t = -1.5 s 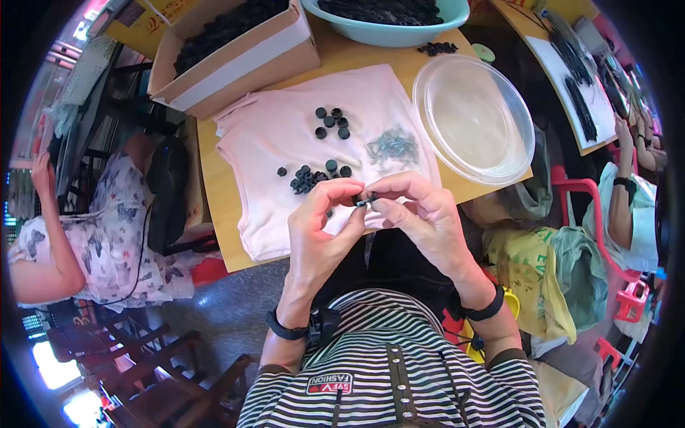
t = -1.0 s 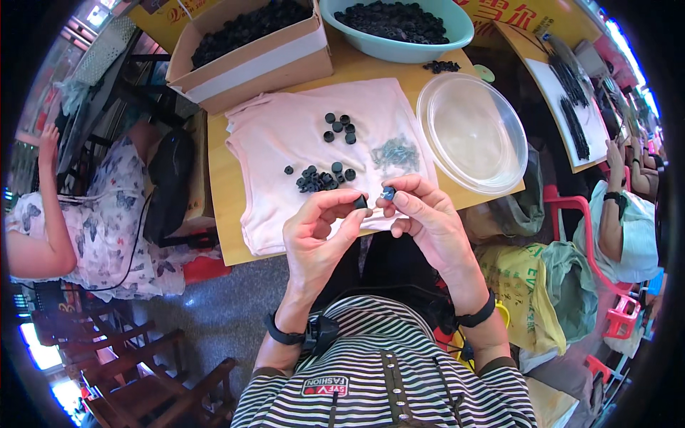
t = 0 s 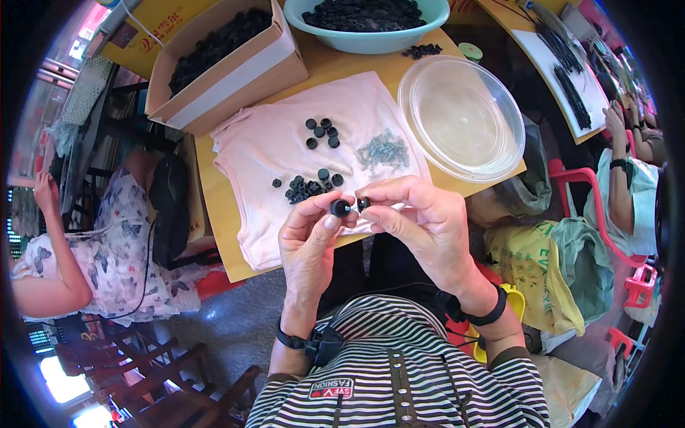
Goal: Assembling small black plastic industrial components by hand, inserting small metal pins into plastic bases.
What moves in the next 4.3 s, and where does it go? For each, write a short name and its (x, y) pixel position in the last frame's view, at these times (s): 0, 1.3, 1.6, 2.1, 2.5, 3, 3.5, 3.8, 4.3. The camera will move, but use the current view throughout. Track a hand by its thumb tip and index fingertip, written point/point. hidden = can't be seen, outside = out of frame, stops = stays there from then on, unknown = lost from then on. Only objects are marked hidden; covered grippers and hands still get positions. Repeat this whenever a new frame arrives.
black round plastic cap: (339, 208) (351, 216) (354, 218) (359, 211) (364, 210) (380, 77) hidden hidden hidden
left hand: (334, 218)/(331, 193) (349, 229)/(343, 206) (354, 232)/(345, 209) (357, 226)/(348, 209) (364, 221)/(357, 210) (286, 188)/(284, 177) (286, 192)/(280, 183) (310, 199)/(303, 182) (367, 188)/(365, 176)
right hand: (372, 213)/(369, 196) (377, 227)/(371, 203) (373, 222)/(367, 199) (371, 222)/(363, 191) (371, 219)/(368, 194) (381, 94)/(387, 79) (372, 34)/(382, 22) (342, 179)/(337, 175) (400, 202)/(399, 186)

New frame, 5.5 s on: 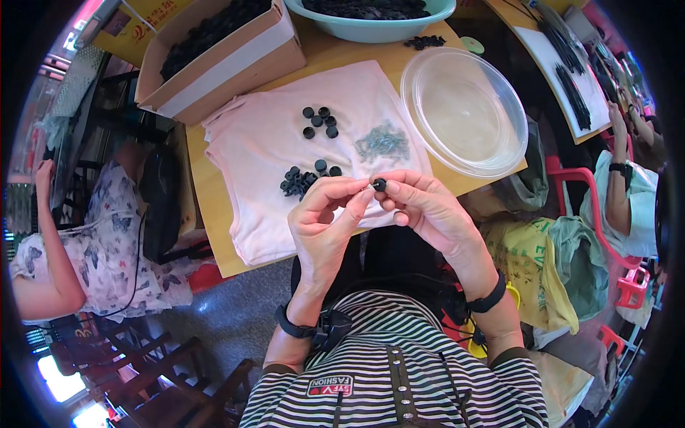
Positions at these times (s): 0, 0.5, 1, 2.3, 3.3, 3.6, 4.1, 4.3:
black round plastic cap: (335, 171) (335, 171) (336, 174) (361, 194) stops
small black plastic base: (379, 184) (370, 191) (374, 190) (384, 185) (369, 195) (367, 194) (366, 192) (364, 189)
left hand: (365, 196)/(362, 184) (362, 206)/(360, 192) (339, 186)/(329, 164) (357, 205)/(352, 183) (352, 215)/(342, 191) (353, 214)/(344, 189) stops
right hand: (397, 185)/(377, 178) (384, 192)/(370, 186) (387, 191)/(376, 185) (403, 186)/(384, 176) (377, 209)/(380, 188) (378, 212)/(376, 186) (376, 203)/(373, 185) (375, 199)/(368, 183)

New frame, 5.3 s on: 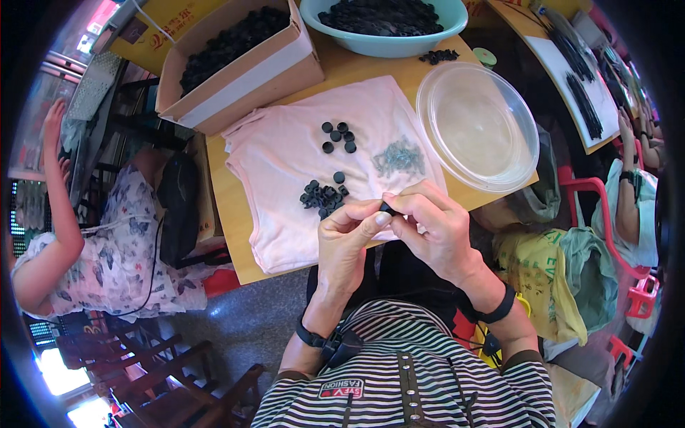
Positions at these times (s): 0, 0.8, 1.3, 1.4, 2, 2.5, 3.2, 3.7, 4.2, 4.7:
small black plastic base: hidden hidden (338, 224) (338, 222) (389, 199) (388, 195) (387, 190) (373, 198) (364, 203) (363, 204)
left hand: (382, 218)/(378, 207) (317, 205)/(312, 194) (333, 237)/(328, 225) (333, 233)/(329, 221) (341, 212)/(335, 201) (366, 165)/(362, 158) (352, 182)/(358, 172) (349, 199)/(348, 182) (348, 204)/(344, 187) (350, 208)/(348, 194)
right hand: (393, 218)/(393, 204) (384, 26)/(401, 3) (352, 231)/(352, 219) (349, 231)/(352, 218) (391, 208)/(394, 196) (395, 218)/(385, 200) (398, 193)/(387, 184) (390, 196)/(373, 190) (381, 200)/(362, 194) (381, 200)/(364, 197)

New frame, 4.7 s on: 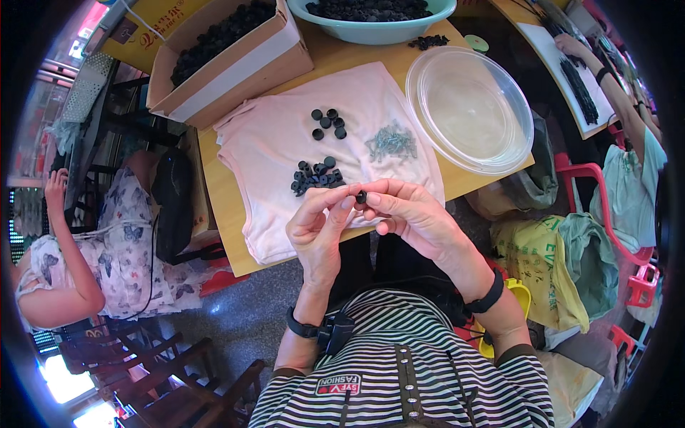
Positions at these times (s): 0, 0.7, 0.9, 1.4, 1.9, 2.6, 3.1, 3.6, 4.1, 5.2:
small black plastic base: (361, 197) (356, 200) (355, 200) (354, 201) (353, 204) (355, 204) (371, 188) (372, 190) (374, 189) (384, 190)
black round plastic cap: hidden hidden hidden hidden hidden hidden (341, 187) (343, 181) (344, 176) (363, 200)
left hand: (347, 202)/(344, 187) (339, 205)/(331, 191) (340, 206)/(334, 192) (340, 207)/(336, 195) (339, 209)/(336, 197) (344, 213)/(338, 198) (329, 185)/(325, 169) (344, 182)/(340, 169) (346, 185)/(337, 169) (360, 214)/(358, 189)
right hand: (379, 193)/(361, 189) (372, 195)/(355, 192) (373, 196)/(355, 193) (372, 198)/(354, 195) (370, 199)/(353, 196) (371, 200)/(356, 196) (379, 191)/(371, 186) (377, 196)/(373, 190) (380, 193)/(374, 186) (402, 190)/(385, 178)

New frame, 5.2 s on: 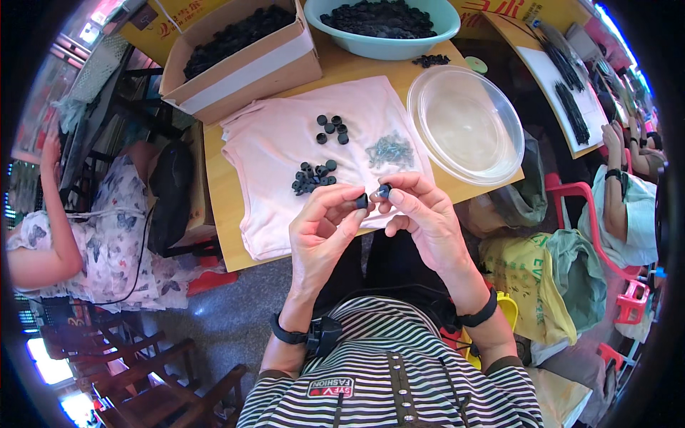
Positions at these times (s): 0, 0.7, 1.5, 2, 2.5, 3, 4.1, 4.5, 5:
small black plastic base: (383, 192) (373, 202) (369, 205) (370, 205) (369, 198) hidden hidden hidden hidden
black round plastic cap: (362, 201) (345, 205) (356, 207) (362, 210) (364, 205) (379, 202) hidden hidden hidden
left hand: (358, 215)/(358, 190) (344, 217)/(340, 191) (354, 219)/(349, 194) (358, 221)/(356, 198) (362, 218)/(355, 196) (378, 215)/(371, 203) (309, 183)/(308, 170) (318, 182)/(314, 173) (326, 186)/(321, 175)
right hand: (400, 193)/(384, 181) (382, 212)/(379, 195) (378, 217)/(379, 196) (381, 215)/(379, 195) (377, 218)/(376, 191) (385, 212)/(383, 188) (367, 81)/(369, 69) (344, 173)/(337, 164) (351, 171)/(350, 163)

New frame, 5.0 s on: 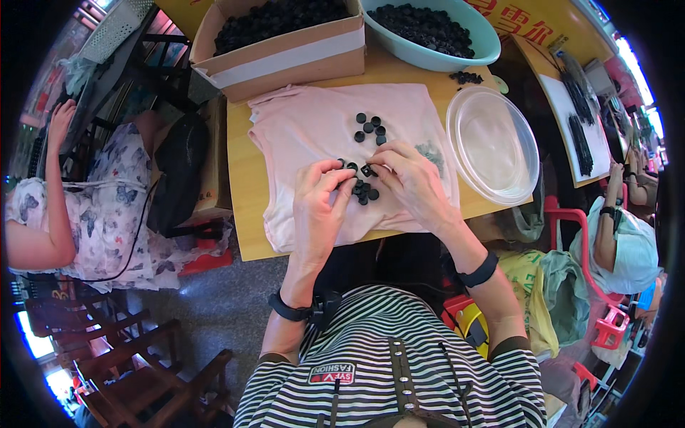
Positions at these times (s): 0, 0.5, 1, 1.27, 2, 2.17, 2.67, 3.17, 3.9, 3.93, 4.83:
small black plastic base: (367, 170) (397, 188) (403, 200) (405, 202) (418, 190) (423, 188) (408, 197) (406, 196) (400, 207) (399, 208) (411, 194)
small metal pin: hidden hidden hidden hidden (402, 179) (406, 186) (398, 191) (395, 195) hidden hidden hidden
left hand: (352, 185)/(349, 173) (383, 193)/(380, 176) (379, 191)/(381, 175) (391, 181)/(390, 173) (397, 183)/(394, 181) (399, 189)/(398, 181) (393, 193)/(386, 180) (388, 200)/(388, 192) (389, 217)/(388, 209) (388, 217)/(388, 210) (375, 193)/(369, 177)
right hand: (377, 173)/(376, 165) (404, 195)/(405, 189) (408, 211)/(410, 199) (409, 212)/(412, 201) (426, 198)/(418, 187) (429, 197)/(423, 182) (416, 207)/(409, 191) (417, 202)/(406, 190) (408, 212)/(400, 200) (406, 213)/(399, 201) (417, 201)/(410, 192)

